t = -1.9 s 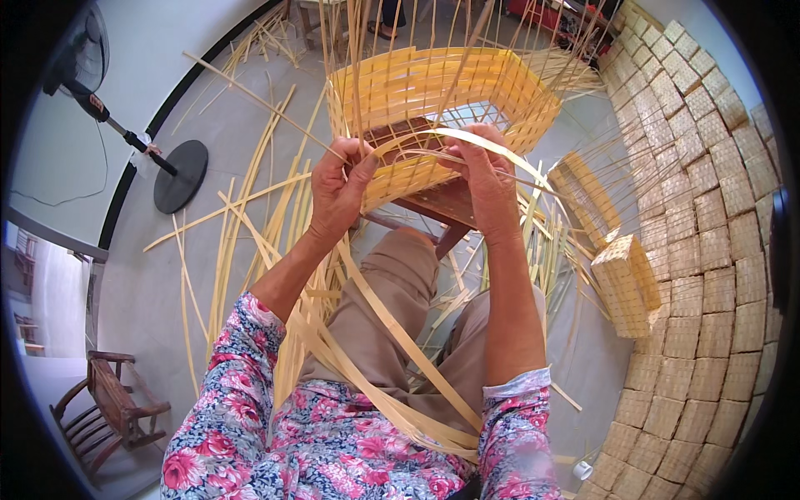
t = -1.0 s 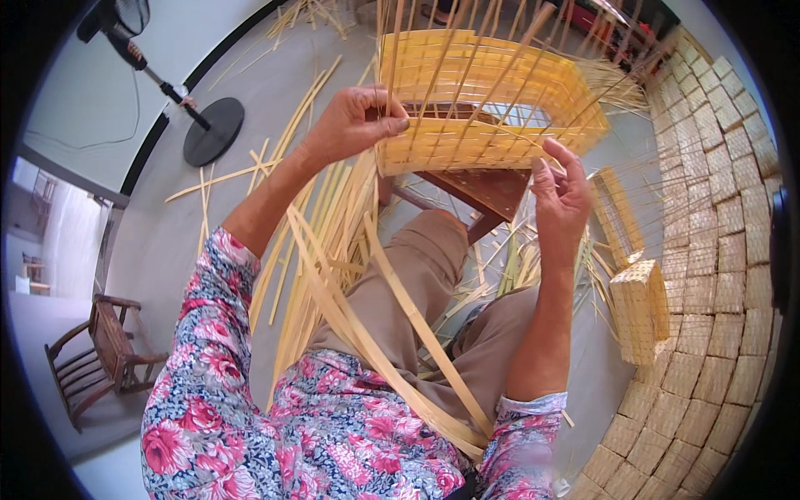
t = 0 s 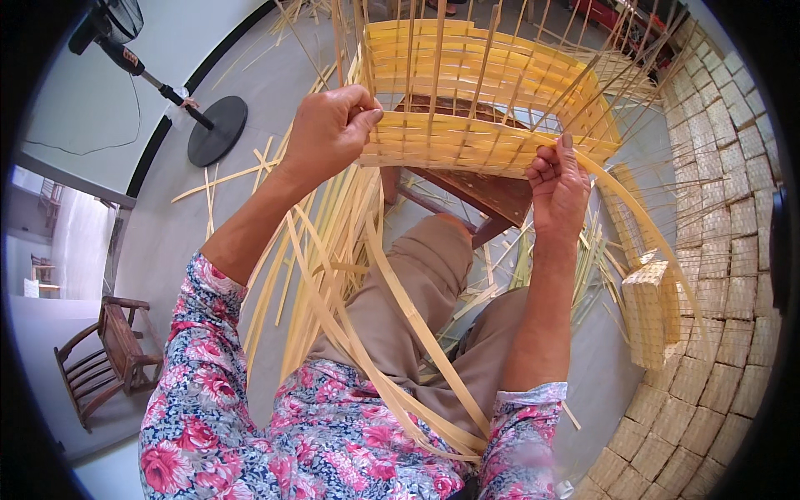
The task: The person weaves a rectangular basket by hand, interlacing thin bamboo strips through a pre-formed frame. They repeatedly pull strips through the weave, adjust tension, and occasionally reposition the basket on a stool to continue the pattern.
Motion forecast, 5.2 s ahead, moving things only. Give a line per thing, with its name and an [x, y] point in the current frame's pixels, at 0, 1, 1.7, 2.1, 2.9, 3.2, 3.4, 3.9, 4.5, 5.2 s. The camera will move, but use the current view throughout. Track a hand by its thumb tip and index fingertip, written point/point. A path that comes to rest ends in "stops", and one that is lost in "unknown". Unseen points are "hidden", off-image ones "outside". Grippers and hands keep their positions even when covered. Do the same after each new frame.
half-woven yellow bamboo basket: [485, 100] [469, 100] [470, 97] [468, 96] [464, 96] [473, 97] [469, 98] [467, 98] [474, 93] [481, 100]
long bamboo weaving strips: [550, 139] [539, 147] [546, 150] [553, 158] [540, 156] [550, 162] [546, 161] [552, 166] [530, 186] [564, 159]
left hand: [376, 111]/[372, 116] [380, 116]/[376, 105] [380, 133]/[367, 108] outside unknown
right hand: [568, 139]/[557, 143] [563, 151]/[551, 146] [562, 154]/[550, 146] [567, 160]/[554, 155] [564, 160]/[551, 153] [565, 166]/[554, 159] [556, 162]/[544, 155] [567, 186]/[574, 165] [514, 142]/[510, 109] [561, 191]/[558, 173]

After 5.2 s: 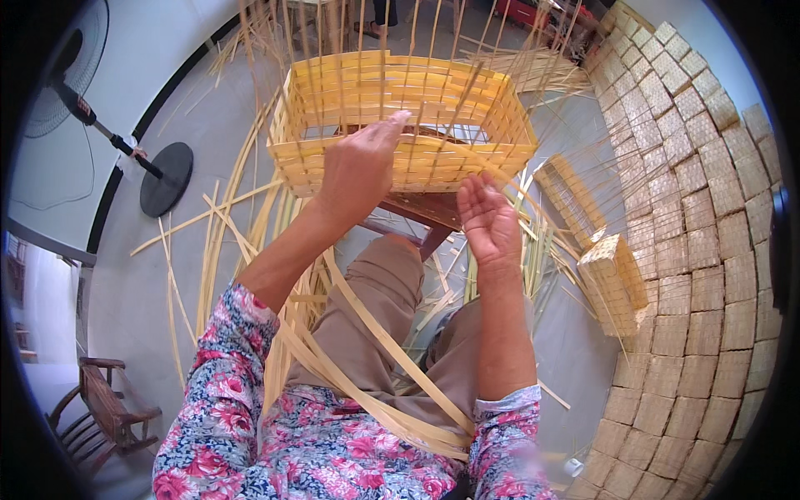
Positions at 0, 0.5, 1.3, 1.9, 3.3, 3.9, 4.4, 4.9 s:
half-woven yellow bamboo basket: [400, 122] [403, 119] [400, 121] [391, 122] [358, 122] [356, 126] [353, 129] [355, 144]
long bamboo weaving strips: [481, 160] [525, 189] [499, 151] [529, 183] [506, 175] [520, 179] [490, 202] [478, 205]
left hand: [393, 141]/[401, 124] [459, 156]/[459, 147] [458, 144]/[451, 138] [389, 149]/[393, 137] [459, 151]/[450, 145] [409, 140]/[415, 122] [411, 177]/[407, 169] [384, 198]/[386, 198]
right hand: [486, 189]/[482, 174] [525, 171]/[519, 162] [512, 167]/[502, 160] [526, 164]/[516, 163] [535, 167]/[521, 163] [472, 164]/[475, 165] [430, 185]/[435, 184] [408, 202]/[428, 202]

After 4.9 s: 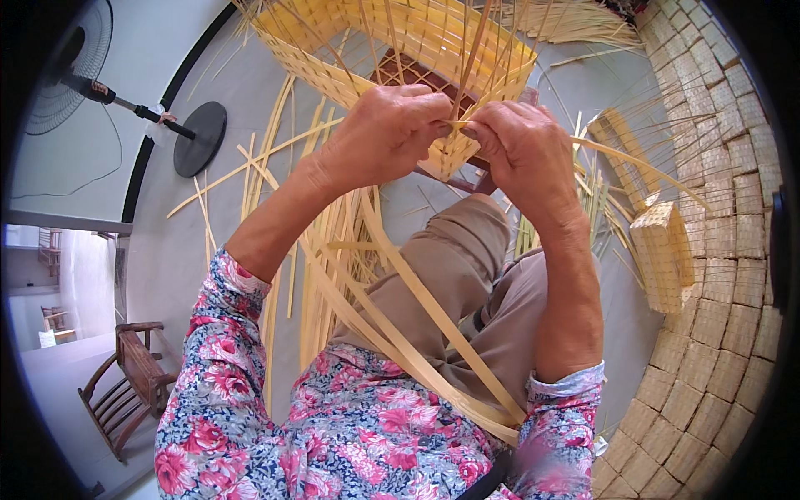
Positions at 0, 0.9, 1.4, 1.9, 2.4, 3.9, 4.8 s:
half-woven yellow bamboo basket: [402, 65] [409, 95] [383, 51] [374, 49] [367, 48] [386, 46] [397, 50]
long bamboo weaving strips: [544, 134] [526, 95] [504, 94] [500, 60] [490, 63] [480, 123] [489, 50]
left hand: [438, 124]/[441, 123] [413, 167]/[408, 139] [411, 137]/[399, 119] [397, 112]/[375, 115] [404, 109]/[387, 108] [396, 131]/[384, 121] [391, 112]/[378, 108]
right hand: [466, 127]/[488, 129] [429, 152]/[474, 132] [438, 125]/[465, 113] [488, 138]/[490, 129] [490, 101]/[477, 104] [505, 70]/[497, 66] [537, 68]/[520, 70]

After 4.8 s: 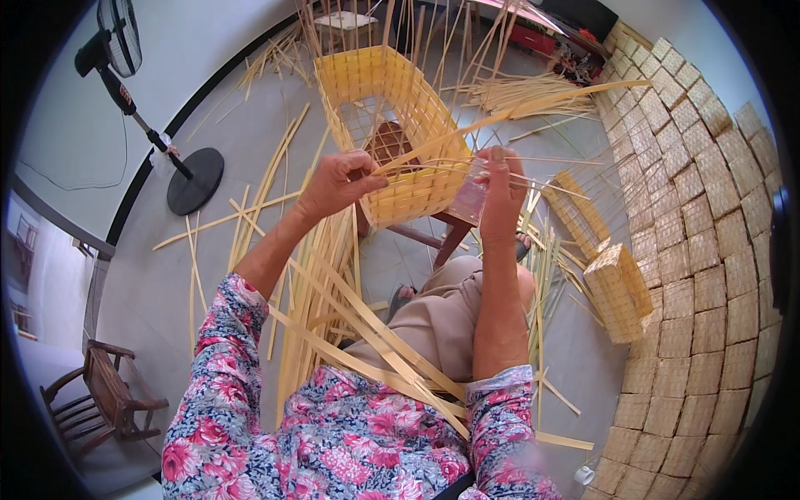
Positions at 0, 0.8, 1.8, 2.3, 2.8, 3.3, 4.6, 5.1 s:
half-woven yellow bamboo basket: [392, 132] [377, 141] [404, 133] [410, 132] [416, 134] stops
long bamboo weaving strips: [462, 137] [447, 178] [465, 170] [489, 177] [501, 185] [522, 190] [512, 222] [506, 223]
left hand: [384, 183]/[373, 179] [334, 175]/[331, 168] [355, 138]/[345, 122] [441, 169]/[444, 162] [460, 171]/[455, 167] [471, 175]/[463, 169] [454, 182]/[439, 177] [439, 177]/[434, 174]
right hand: [497, 152]/[484, 152] [450, 176]/[449, 175] [470, 174]/[469, 167] [470, 172]/[468, 171] [472, 181]/[468, 179] [511, 194]/[499, 194] [462, 194]/[464, 191] [451, 194]/[456, 195]

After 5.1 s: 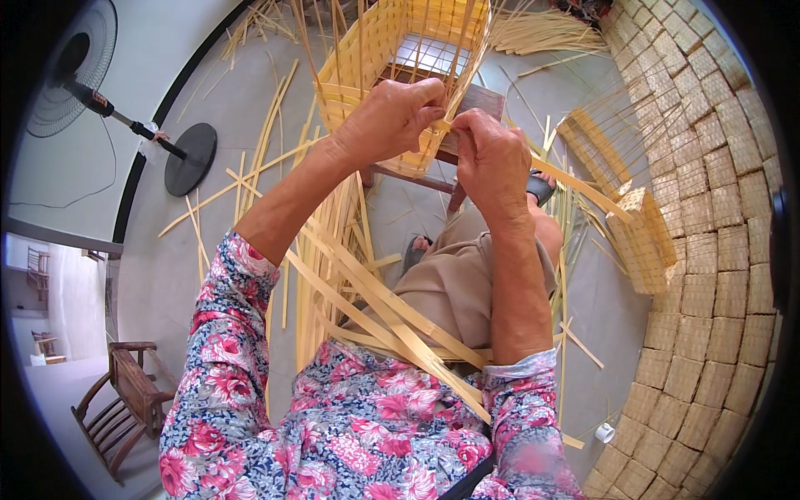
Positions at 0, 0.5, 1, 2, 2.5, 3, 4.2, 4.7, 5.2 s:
half-woven yellow bamboo basket: [406, 69] [394, 79] [388, 105] [412, 64] [408, 64] [411, 59] [426, 73] [421, 73] [426, 64]
long bamboo weaving strips: [525, 160] [509, 145] [464, 124] [459, 86] [467, 145] [446, 148] [452, 96] [440, 92] [455, 92]
left hand: [440, 110]/[433, 108] [415, 125]/[412, 120] [388, 162]/[384, 158] [376, 122]/[367, 122] [394, 129]/[380, 124] [390, 129]/[379, 119] [350, 118]/[338, 114] [326, 97]/[324, 91] [378, 141]/[379, 125]
right hand: [457, 129]/[463, 129] [436, 129]/[443, 129] [401, 155]/[433, 143] [423, 117]/[419, 114] [448, 90]/[426, 86] [438, 89]/[437, 83] [470, 92]/[463, 96] [467, 91]/[467, 95] [480, 99]/[478, 95]

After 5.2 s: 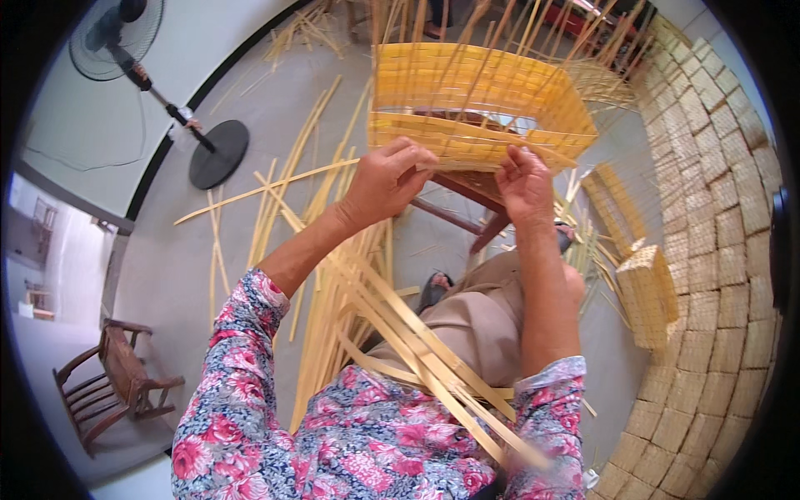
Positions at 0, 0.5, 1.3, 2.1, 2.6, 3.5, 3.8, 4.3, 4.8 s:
half-woven yellow bamboo basket: [478, 106] [486, 107] [482, 107] [462, 112] [457, 110] stops
long bamboo weaving strips: [500, 137] [530, 178] [534, 133] [525, 142] [523, 142] [520, 135] [520, 126] [522, 129] [527, 136]
left hand: [427, 175]/[431, 159] [479, 141]/[476, 133] [477, 124]/[472, 121] [472, 145]/[476, 139] [487, 125]/[483, 119] [489, 127]/[483, 121] [491, 120]/[484, 116] stops
right hand: [522, 147]/[521, 143] [539, 154]/[528, 145] [518, 139]/[510, 136] [530, 148]/[523, 151] [523, 156]/[522, 149] [524, 133]/[515, 130] [523, 136]/[519, 134] [544, 123]/[545, 129] [571, 139]/[564, 140]

